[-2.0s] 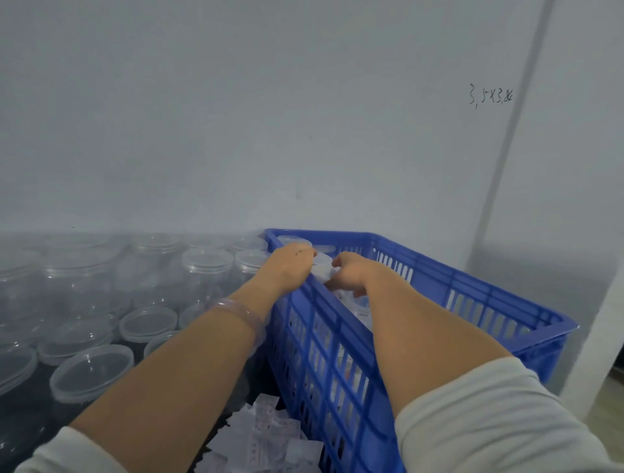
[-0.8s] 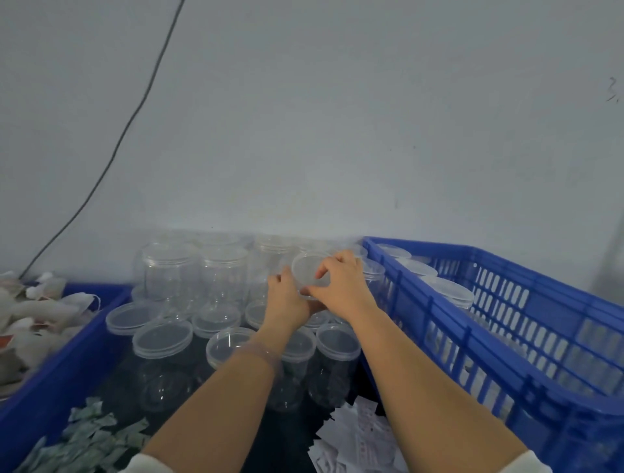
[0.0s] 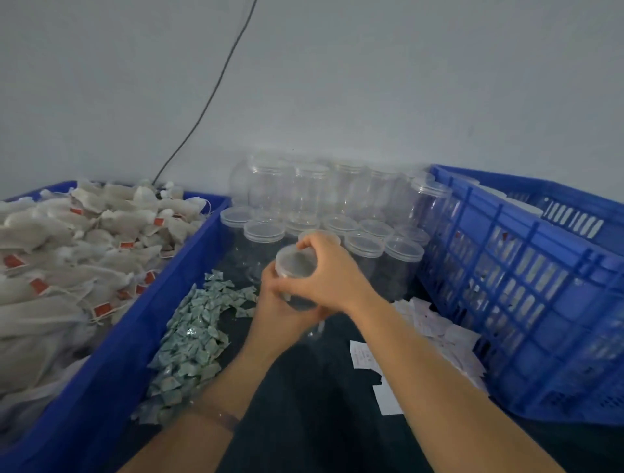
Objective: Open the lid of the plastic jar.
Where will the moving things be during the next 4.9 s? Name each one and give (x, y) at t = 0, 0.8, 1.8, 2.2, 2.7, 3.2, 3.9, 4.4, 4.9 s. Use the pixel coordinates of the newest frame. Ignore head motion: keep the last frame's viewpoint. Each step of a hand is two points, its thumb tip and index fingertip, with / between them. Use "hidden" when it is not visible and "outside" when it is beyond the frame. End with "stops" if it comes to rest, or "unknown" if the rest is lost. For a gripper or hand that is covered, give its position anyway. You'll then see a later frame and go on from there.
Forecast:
clear plastic jar: (300, 297) (293, 330) (293, 340) (292, 339) (294, 343) stops
clear round jar lid: (298, 261) (292, 295) (291, 304) (290, 301) (291, 302) (292, 301) stops
left hand: (334, 306)/(312, 255) (321, 338)/(283, 291) (316, 348)/(292, 296) (320, 347)/(297, 295) (315, 354)/(296, 310) (318, 354)/(296, 299) (319, 335)/(306, 301) (311, 355)/(293, 298) (315, 354)/(289, 300)
right hand: (268, 283)/(294, 249) (267, 314)/(282, 285) (262, 320)/(266, 279) (265, 319)/(271, 276) (258, 315)/(266, 287) (261, 310)/(261, 297) (260, 316)/(277, 298) (280, 326)/(306, 279) (326, 301)/(318, 293)

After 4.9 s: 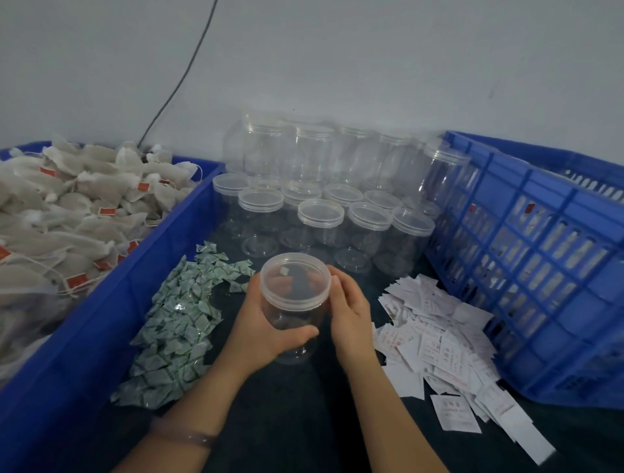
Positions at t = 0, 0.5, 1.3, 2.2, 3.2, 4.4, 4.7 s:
right hand: (327, 277)/(319, 268) (324, 285)/(321, 266) (304, 300)/(319, 268) (303, 300)/(315, 266) (316, 297)/(327, 268) (281, 317)/(321, 261) (277, 310)/(318, 253)

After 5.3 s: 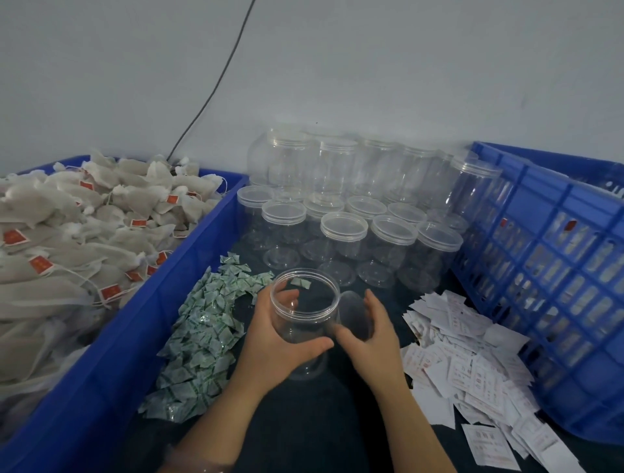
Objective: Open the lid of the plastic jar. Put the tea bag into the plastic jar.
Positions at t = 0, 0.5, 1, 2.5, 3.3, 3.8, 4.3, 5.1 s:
clear plastic jar: (303, 327) (296, 325) (269, 312) (269, 322) (268, 314) (270, 313) (269, 314) (264, 313)
clear round jar lid: (353, 316) (336, 334) (345, 329) stops
white tea bag with red tag: hidden hidden hidden (262, 273) (269, 332) (271, 332) (270, 333) (260, 336)
white tea bag with red tag: hidden hidden hidden hidden hidden (72, 290) (143, 218) (264, 311)
left hand: (333, 350)/(294, 281) (293, 302)/(268, 272) (139, 245)/(126, 244) (259, 255)/(283, 253) (140, 248)/(139, 246) (89, 281)/(82, 263) (136, 191)/(139, 195) (188, 227)/(194, 230)
right hand: (330, 328)/(369, 285) (314, 330)/(331, 288) (249, 347)/(281, 276) (246, 347)/(280, 280) (246, 354)/(285, 280) (247, 351)/(286, 282) (248, 351)/(285, 281) (244, 354)/(281, 282)

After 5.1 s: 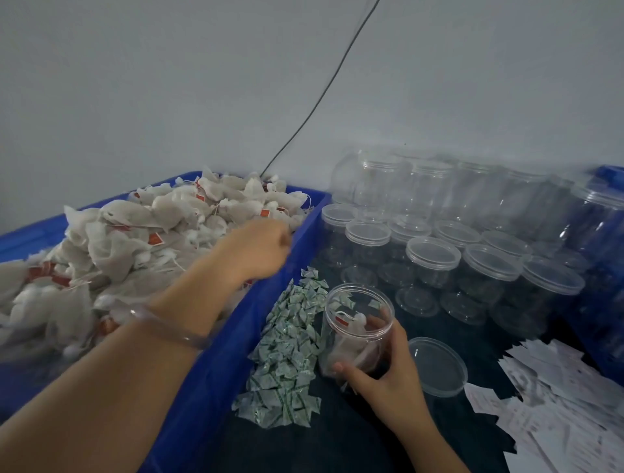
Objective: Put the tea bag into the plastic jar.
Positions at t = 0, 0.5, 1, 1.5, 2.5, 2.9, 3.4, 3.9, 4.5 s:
white tea bag with red tag: hidden hidden (229, 253) (259, 261) (363, 311) (351, 329) (351, 332) hidden hidden
white tea bag with red tag: hidden hidden hidden hidden hidden hidden hidden (364, 291) (354, 339)
left hand: (286, 242)/(290, 245) (211, 273)/(209, 272) (237, 201)/(244, 209) (260, 189)/(266, 192) (362, 282)/(369, 286) (331, 266)/(344, 256) (242, 256)/(239, 257) (367, 265)/(350, 255) (245, 282)/(243, 283)

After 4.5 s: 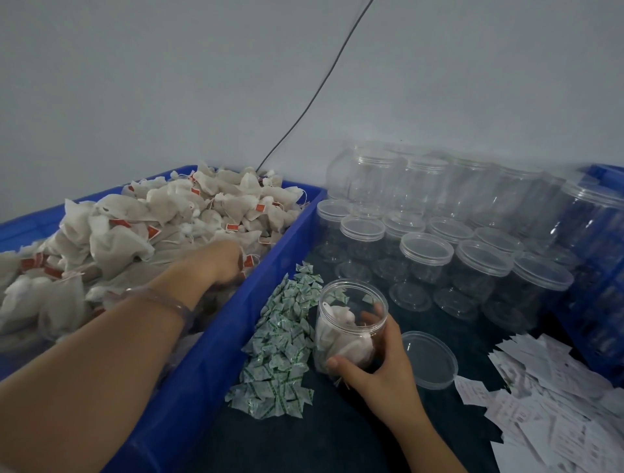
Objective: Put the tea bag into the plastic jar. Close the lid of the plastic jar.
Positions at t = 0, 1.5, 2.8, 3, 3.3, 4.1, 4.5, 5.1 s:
clear plastic jar: (349, 332) (349, 334) (392, 324) (368, 334) (367, 337) (386, 339) (396, 339) (424, 351)
clear round jar lid: (428, 360) (428, 360) (428, 360) (428, 360) (428, 360) (430, 354) (449, 336) (466, 305)
white tea bag with red tag: hidden (359, 256) (392, 317) (368, 326) (367, 329) hidden hidden hidden
small green sachet: hidden hidden hidden hidden (348, 256) (398, 323) (409, 327) (440, 343)
left hand: (240, 276)/(238, 277) (335, 167)/(343, 160) (327, 321)/(326, 323) (302, 325)/(307, 320) (346, 254)/(347, 254) (423, 349)/(409, 260) (422, 349)/(384, 270) (449, 358)/(423, 295)
right hand: (325, 372)/(364, 306) (327, 370)/(361, 302) (366, 348)/(403, 305) (349, 363)/(378, 308) (348, 368)/(377, 307) (413, 347)/(448, 330) (423, 326)/(433, 307) (445, 314)/(446, 305)

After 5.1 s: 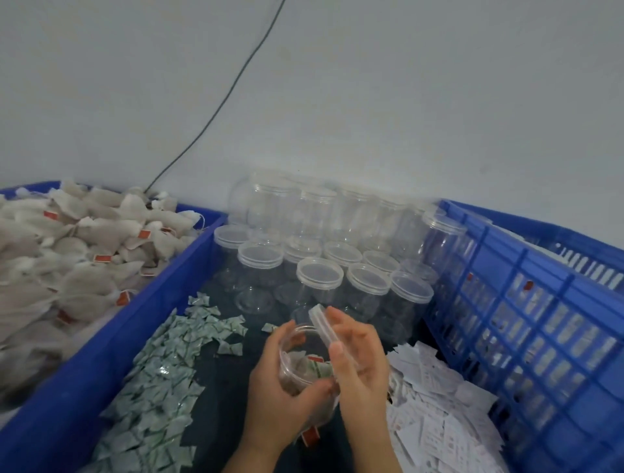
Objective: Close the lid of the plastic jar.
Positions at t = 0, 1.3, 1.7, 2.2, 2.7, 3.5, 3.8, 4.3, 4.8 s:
clear plastic jar: (308, 380) (305, 392) (305, 396) (304, 395) (305, 395) (303, 396) (303, 393) (305, 396) (307, 400)
clear round jar lid: (329, 335) (308, 355) (305, 361) (303, 361) (303, 362) (301, 361) (302, 359) (303, 363) (304, 370)
left hand: (330, 384)/(308, 323) (325, 383)/(306, 335) (326, 388)/(309, 337) (327, 392)/(309, 342) (326, 393)/(310, 341) (326, 391)/(306, 340) (324, 396)/(306, 341) (331, 390)/(307, 334) (333, 393)/(312, 337)
right hand: (322, 341)/(324, 331) (273, 367)/(275, 329) (279, 369)/(270, 321) (278, 378)/(262, 328) (281, 372)/(269, 327) (276, 369)/(272, 331) (273, 362)/(278, 325) (273, 380)/(288, 317) (276, 387)/(302, 330)

